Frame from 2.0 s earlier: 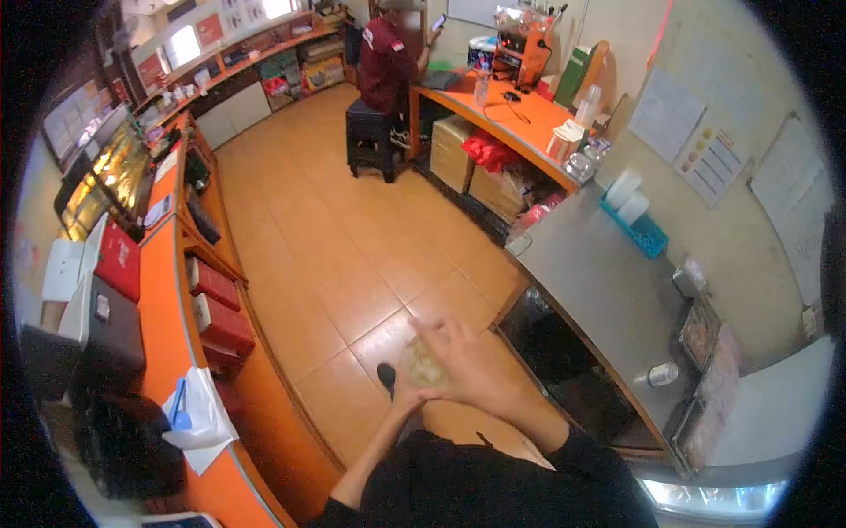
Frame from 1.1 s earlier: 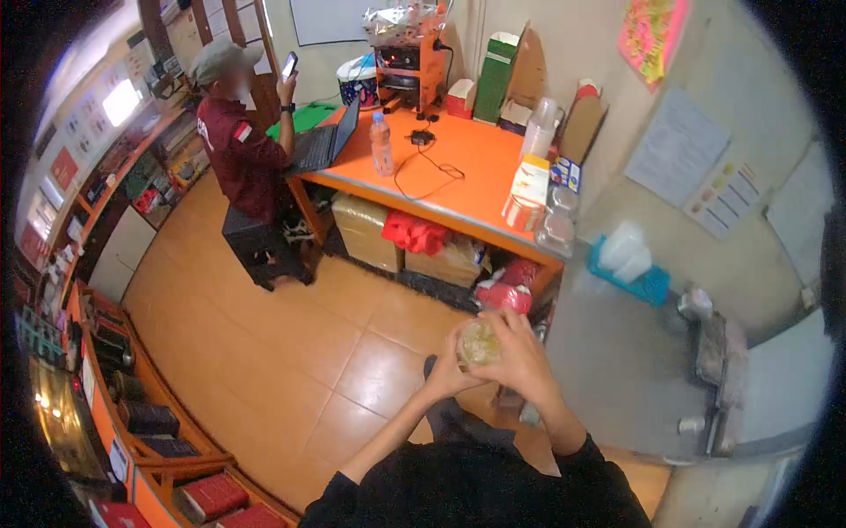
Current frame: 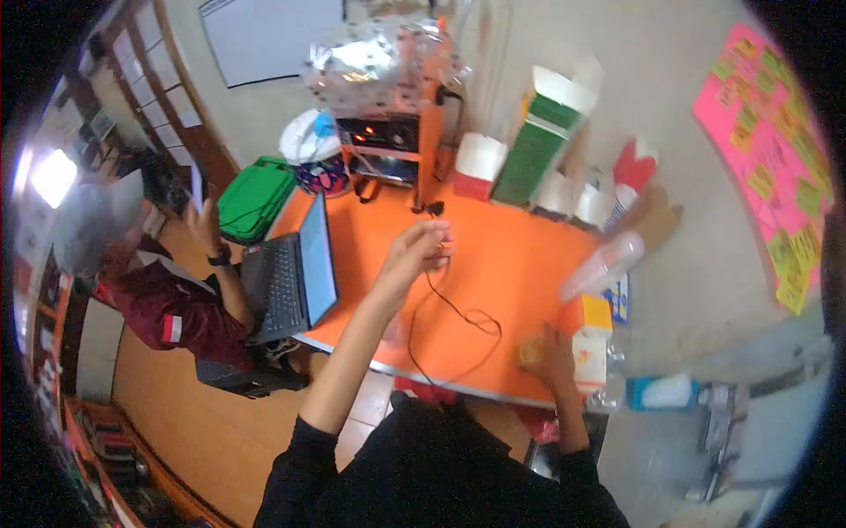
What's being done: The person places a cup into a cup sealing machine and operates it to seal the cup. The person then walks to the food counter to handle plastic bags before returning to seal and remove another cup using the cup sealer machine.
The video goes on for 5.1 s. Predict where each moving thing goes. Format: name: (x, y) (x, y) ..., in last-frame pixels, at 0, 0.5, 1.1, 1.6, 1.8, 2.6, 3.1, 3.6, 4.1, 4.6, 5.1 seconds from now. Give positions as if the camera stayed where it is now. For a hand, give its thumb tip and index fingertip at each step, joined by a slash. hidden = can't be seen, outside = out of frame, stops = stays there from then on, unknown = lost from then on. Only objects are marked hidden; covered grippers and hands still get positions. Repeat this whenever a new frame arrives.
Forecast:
metal sliding cup tray of the sealer: (385, 169) (385, 169) (382, 167) (381, 166) (384, 167) (380, 174) (371, 180) (370, 180) (371, 183) (371, 186) (361, 187)
left hand: (441, 237)/(446, 228) (346, 164)/(352, 175) (362, 168)/(373, 171) (369, 167)/(379, 170) (372, 169)/(385, 170) (369, 187)/(383, 188) (357, 194)/(375, 195) (364, 197)/(378, 201) (366, 205)/(377, 204) (369, 215)/(377, 214) (369, 210)/(365, 217)
right hand: (523, 357)/(549, 320) (356, 98)/(348, 43) (358, 48)/(363, 32) (356, 37)/(332, 23) (343, 62)/(348, 37) (350, 48)/(361, 31) (357, 32)/(357, 9) (335, 74)/(344, 35) (347, 57)/(351, 22) (355, 34)/(359, 14) (343, 34)/(340, 11)

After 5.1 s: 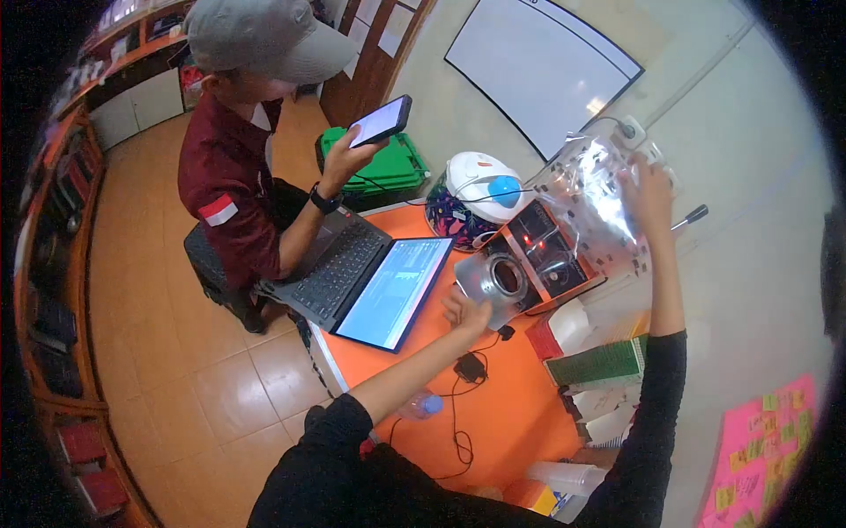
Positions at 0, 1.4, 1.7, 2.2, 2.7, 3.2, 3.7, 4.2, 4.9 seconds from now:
metal sliding cup tray of the sealer: (496, 282) (513, 290) stops
crumpled clear sealing film with black marks: (598, 202) (605, 207) (612, 208) (616, 214) (621, 215) (618, 215) (615, 214) (615, 211) (618, 205)
left hand: (477, 299)/(466, 299) (517, 226)/(508, 228) (580, 236)/(592, 203) (643, 220)/(641, 187) (641, 217)/(636, 190) unknown
right hand: (623, 174)/(638, 154) (628, 196)/(624, 179) (629, 191)/(622, 187) (688, 222)/(685, 218) (540, 269)/(541, 263) (544, 291)/(547, 289) (547, 292)/(550, 290) (614, 216)/(651, 205) (658, 190)/(655, 198)

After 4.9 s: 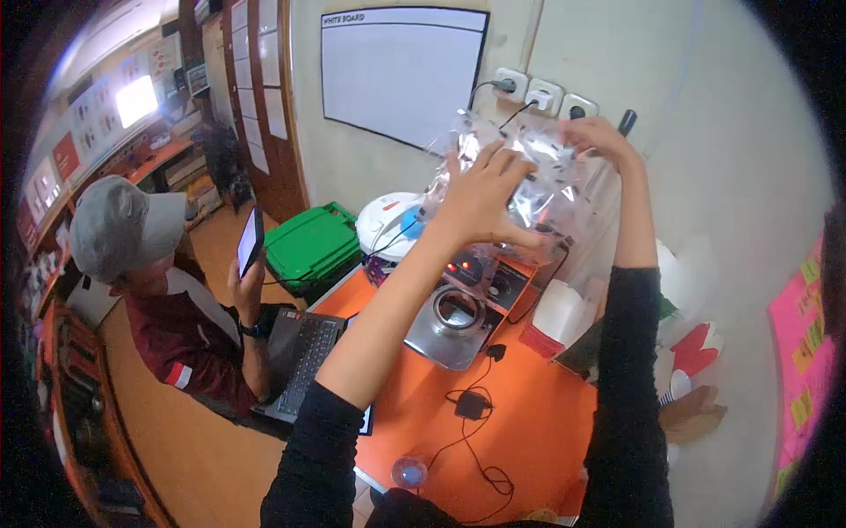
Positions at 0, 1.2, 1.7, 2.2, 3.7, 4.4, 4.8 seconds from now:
crumpled clear sealing film with black marks: (513, 182) (532, 184) (519, 172) (531, 181) (477, 201) (487, 199) (492, 186)
left hand: (536, 243)/(532, 169) (548, 233)/(523, 175) (547, 220)/(525, 171) (538, 211)/(522, 173) (534, 199)/(521, 161) (522, 189)/(511, 146) (527, 180)/(543, 162)
right hand: (557, 132)/(563, 142) (566, 146)/(566, 146) (554, 148)/(551, 147) (606, 154)/(597, 150) (537, 495)/(549, 464) outside/(558, 513) outside/(559, 513)

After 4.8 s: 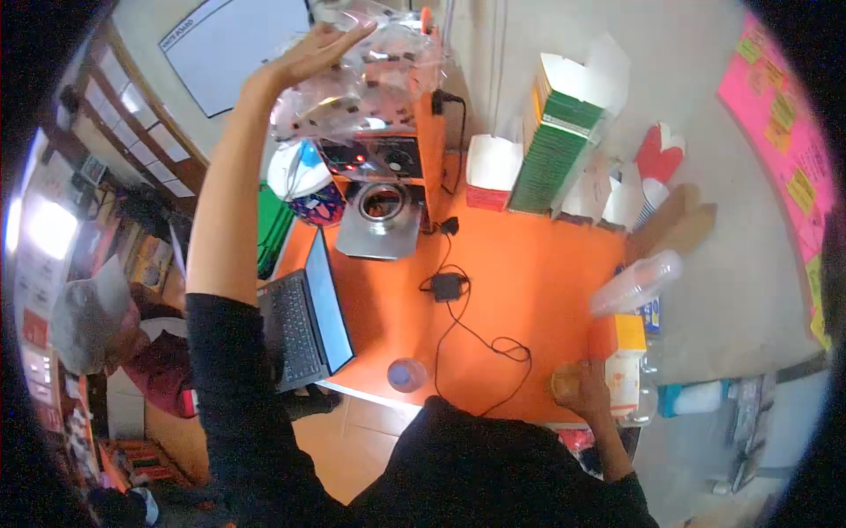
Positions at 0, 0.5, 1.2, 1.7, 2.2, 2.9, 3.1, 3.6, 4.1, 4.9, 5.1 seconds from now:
clear plastic cup of iced yellow drink: (567, 384) (568, 384) (567, 384) (544, 327) (440, 231) (366, 201) (365, 195) (362, 193) (362, 194) (363, 202) (365, 206)
metal sliding cup tray of the sealer: (381, 218) (381, 218) (381, 218) (381, 218) (381, 218) (381, 218) (381, 218) (372, 229) stops
left hand: (354, 55)/(367, 33) (373, 36)/(359, 34) (375, 26)/(360, 28) (371, 29)/(362, 31) (361, 16)/(355, 22) (328, 5)/(315, 25) (312, 26)/(290, 34) (372, 246)/(378, 253) (379, 254)/(386, 250) (377, 258)/(386, 256) (377, 257)/(387, 257)
right hand: (559, 398)/(582, 363) (559, 394)/(576, 369) (557, 396)/(578, 371) (537, 347)/(557, 307) (438, 256)/(448, 207) (360, 220)/(371, 170) (357, 213)/(372, 166) (351, 209)/(371, 167) (350, 208)/(369, 162) (355, 213)/(372, 167) (359, 218)/(375, 167)

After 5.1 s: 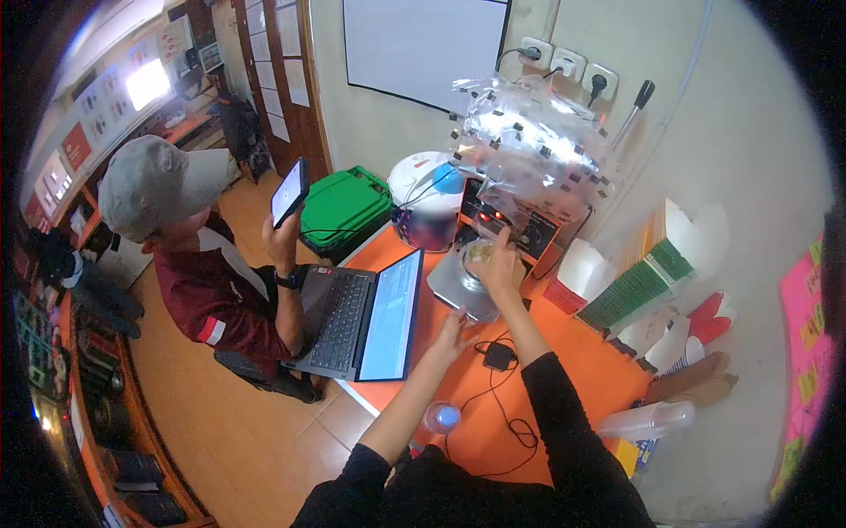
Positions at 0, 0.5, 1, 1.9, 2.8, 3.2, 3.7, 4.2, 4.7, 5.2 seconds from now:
metal sliding cup tray of the sealer: (465, 280) (464, 280) (464, 281) (481, 280) (481, 280) (481, 280) (481, 280) (485, 270) (489, 263) (495, 257)
left hand: (464, 305)/(469, 308) (464, 305)/(469, 308) (463, 308)/(466, 310) (478, 236)/(480, 225) (492, 206)/(480, 193) (523, 224)/(507, 208) (521, 225)/(506, 206) (523, 220)/(508, 209) (527, 220)/(514, 214) (526, 221)/(513, 218)
right hand: (472, 265)/(507, 229) (469, 269)/(505, 241) (468, 269)/(507, 248) (508, 253)/(515, 239) (533, 221)/(537, 220) (531, 252)/(539, 255) (463, 306)/(459, 305) (473, 286)/(473, 283) (483, 269)/(483, 269) (494, 256)/(495, 258)

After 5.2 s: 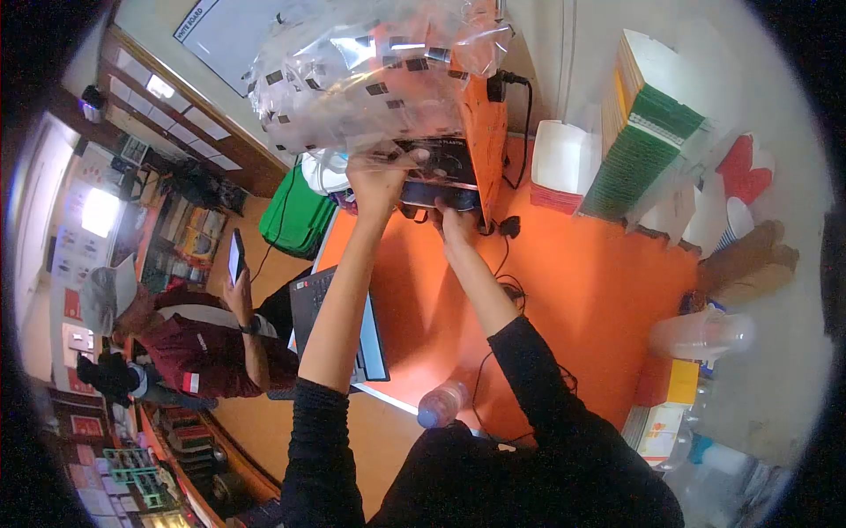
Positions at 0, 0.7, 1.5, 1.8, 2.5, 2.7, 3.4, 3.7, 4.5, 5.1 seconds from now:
left hand: (424, 152)/(406, 158) (423, 150)/(408, 160) (418, 150)/(393, 137) (416, 149)/(390, 129) (421, 153)/(394, 140) (420, 148)/(392, 141) (425, 154)/(399, 138) (423, 152)/(397, 138) (430, 154)/(395, 135) (421, 152)/(390, 133)
right hand: (435, 196)/(439, 197) (436, 196)/(441, 195) outside outside outside outside outside outside outside outside

